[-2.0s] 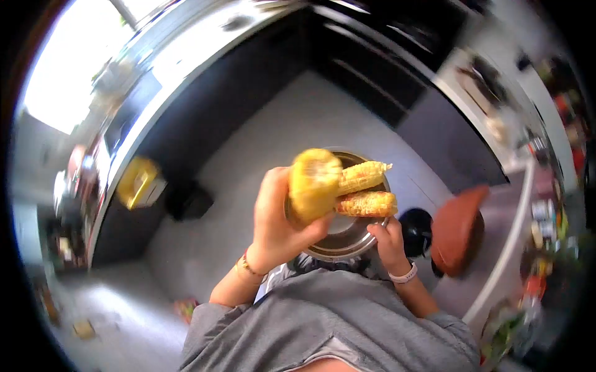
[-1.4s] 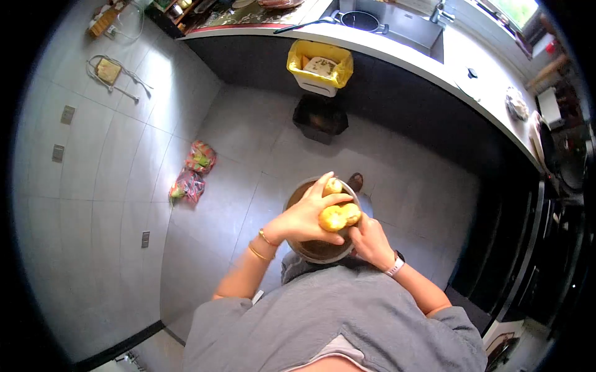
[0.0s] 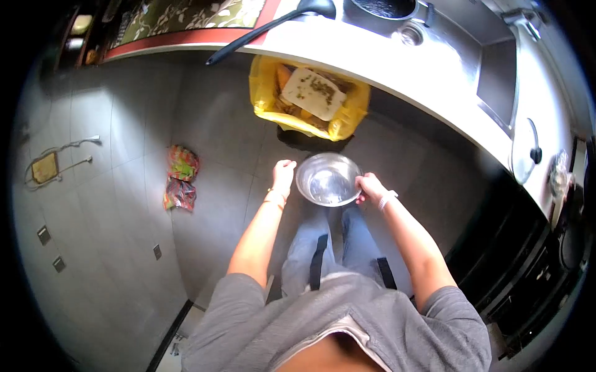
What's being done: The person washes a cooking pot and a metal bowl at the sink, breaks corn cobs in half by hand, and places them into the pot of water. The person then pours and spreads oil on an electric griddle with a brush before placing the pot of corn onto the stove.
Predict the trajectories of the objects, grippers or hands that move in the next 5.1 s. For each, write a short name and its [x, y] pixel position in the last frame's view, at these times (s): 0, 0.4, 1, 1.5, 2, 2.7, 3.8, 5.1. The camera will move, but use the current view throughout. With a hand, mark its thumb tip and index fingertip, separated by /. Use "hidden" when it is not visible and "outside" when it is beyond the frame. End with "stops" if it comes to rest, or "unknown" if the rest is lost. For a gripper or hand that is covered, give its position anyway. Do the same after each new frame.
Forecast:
stainless steel bowl: [329, 179] [465, 197] [534, 47] outside [523, 22] [480, 36] outside hidden
left hand: [296, 158]/[294, 158] [438, 178]/[443, 168] unknown
right hand: [356, 180]/[353, 182] [481, 198]/[475, 190] [543, 46]/[543, 38] unknown

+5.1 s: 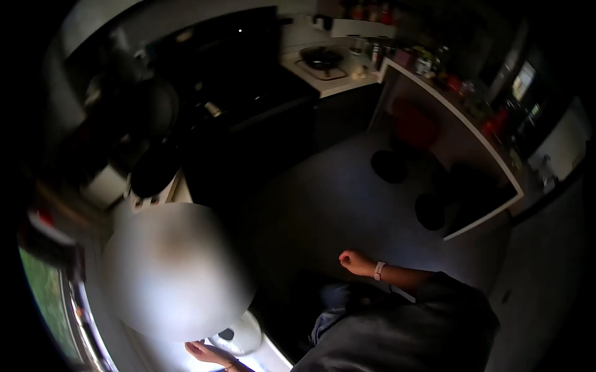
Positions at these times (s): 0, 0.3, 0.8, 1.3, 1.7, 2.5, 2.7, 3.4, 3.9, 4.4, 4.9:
short pale corn cob: hidden [414, 67] [414, 67] [414, 67] [415, 66] [386, 50] [351, 68] [299, 327] outside outside outside
clear plastic bag of corn: [359, 72] [359, 72] [359, 72] [359, 72] [359, 72] [362, 71] [380, 126] [437, 339] outside outside outside
left hand: [197, 332]/[193, 331] [274, 239]/[269, 235] [325, 134]/[322, 130] [344, 60]/[339, 58] [338, 60]/[330, 56] [355, 65]/[359, 67] [375, 114]/[378, 114] [476, 351]/[471, 350] unknown
right hand: [340, 261]/[341, 259] [369, 220]/[368, 218] [391, 133]/[392, 132] [411, 83]/[412, 83] [415, 63]/[422, 66] [390, 50]/[388, 48] [360, 65]/[353, 68] [302, 326]/[295, 334] outside outside outside

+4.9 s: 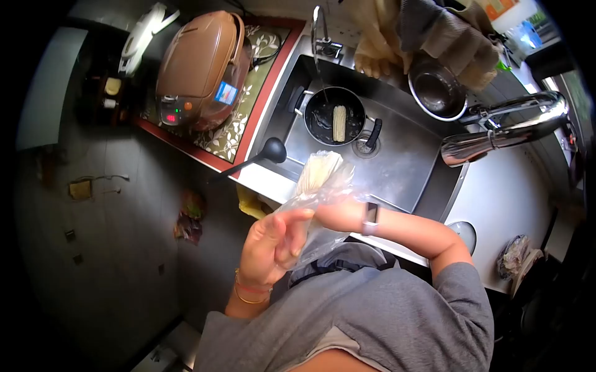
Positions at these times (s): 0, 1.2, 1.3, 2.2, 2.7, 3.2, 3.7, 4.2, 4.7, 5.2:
clear plastic bag of corn: [319, 200] [310, 208] [316, 209] [496, 218] [496, 194] stops
long pale corn cob: hidden [377, 222] [390, 230] [492, 297] [484, 266] [436, 252] [444, 237] [452, 213] [414, 195] [436, 230]
left hand: [272, 215]/[309, 211] [242, 223]/[270, 214] [251, 222]/[280, 215] [536, 231]/[534, 230] [455, 281]/[468, 257] [408, 261]/[421, 236] [418, 231]/[437, 219] [447, 225]/[454, 216] [413, 216]/[408, 203] [436, 243]/[430, 243]
right hand: [309, 209]/[307, 205] [422, 233]/[418, 176] [443, 236]/[428, 186] [501, 314]/[510, 288] [500, 285]/[503, 258] [476, 249]/[461, 246] [472, 234]/[463, 253] [463, 187]/[453, 191] [539, 243]/[539, 236] [578, 231]/[580, 230]

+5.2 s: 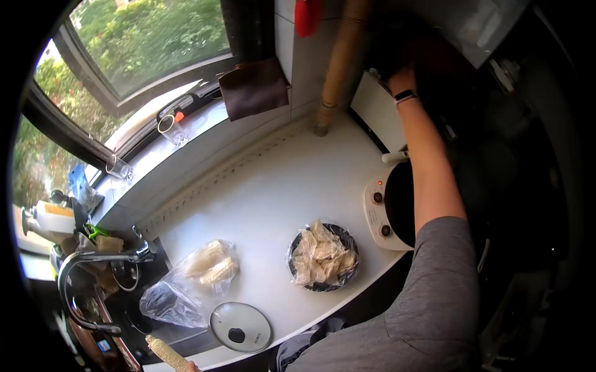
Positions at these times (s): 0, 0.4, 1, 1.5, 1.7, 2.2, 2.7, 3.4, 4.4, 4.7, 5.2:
long pale corn cob: [170, 355] [183, 368] outside outside outside outside [167, 369] [169, 364] [175, 363] outside outside
cleaver with wooden handle: hidden hidden [412, 96] outside outside outside [144, 344] [156, 350] [160, 335] [164, 325] [212, 339]
left hand: [184, 359]/[185, 360] [196, 371]/[193, 367] outside outside outside outside outside outside/[170, 370] [183, 371]/[176, 370] outside outside
right hand: [393, 73]/[396, 68] [396, 44]/[396, 39] [430, 216]/[430, 190] outside outside outside [151, 363]/[151, 359] [160, 360]/[161, 355] [168, 346]/[171, 343] [172, 344]/[174, 340] outside/[224, 364]

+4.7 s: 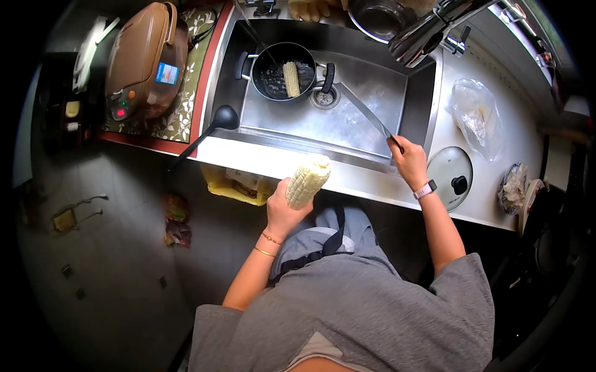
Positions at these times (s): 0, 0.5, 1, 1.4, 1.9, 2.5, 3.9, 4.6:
long pale corn cob: [306, 183] [331, 193] [416, 201] [462, 193] [444, 195] [413, 203] [218, 212] [285, 75]
cleaver with wooden handle: [364, 110] [447, 175] [482, 192] stops
left hand: [311, 194]/[294, 176] [331, 217]/[321, 200] [401, 225]/[394, 199] [436, 212]/[439, 187] [394, 208]/[401, 177] [372, 219]/[367, 189] [207, 201]/[237, 202] [293, 77]/[287, 83]
right hand: [386, 141]/[388, 137] [442, 220]/[459, 208] [466, 215]/[475, 210] [468, 216]/[476, 208] [469, 199]/[481, 189] [459, 175]/[468, 169] [231, 172]/[233, 177] [370, 169]/[363, 168]

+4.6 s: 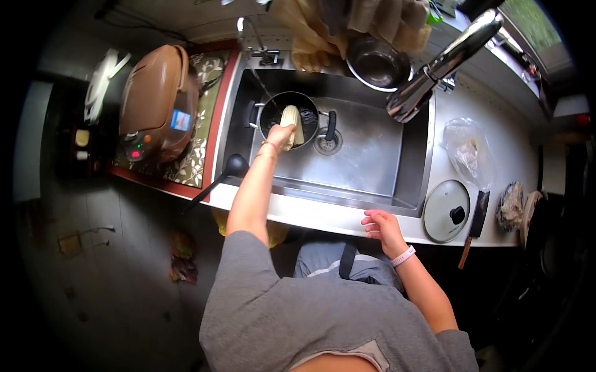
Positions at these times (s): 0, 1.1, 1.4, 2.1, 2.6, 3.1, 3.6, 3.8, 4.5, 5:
clear plastic bag of corn: [468, 152] [468, 152] [468, 152] [468, 152] [468, 152] [489, 153] [492, 153] [483, 150] [469, 144] [466, 149]
long pale corn cob: [289, 126] [334, 155] [277, 133] stops
pale corn cob half: hidden [368, 163] [337, 140] [295, 125] stops
left hand: [296, 127]/[291, 132] [340, 154]/[324, 152] [286, 129]/[270, 129] [322, 198]/[317, 187] [414, 184]/[409, 171] [502, 143]/[497, 140] [513, 158]/[509, 158] [499, 169]/[496, 156] [420, 218]/[414, 206] [414, 217]/[408, 208]
right hand: [372, 209]/[366, 209] [358, 154]/[367, 154] [320, 129]/[325, 130] [376, 192]/[377, 184] [495, 192]/[498, 185] [484, 161]/[481, 159] [476, 153]/[475, 151] [467, 152]/[465, 149] [470, 152]/[468, 152] [462, 157]/[457, 143]

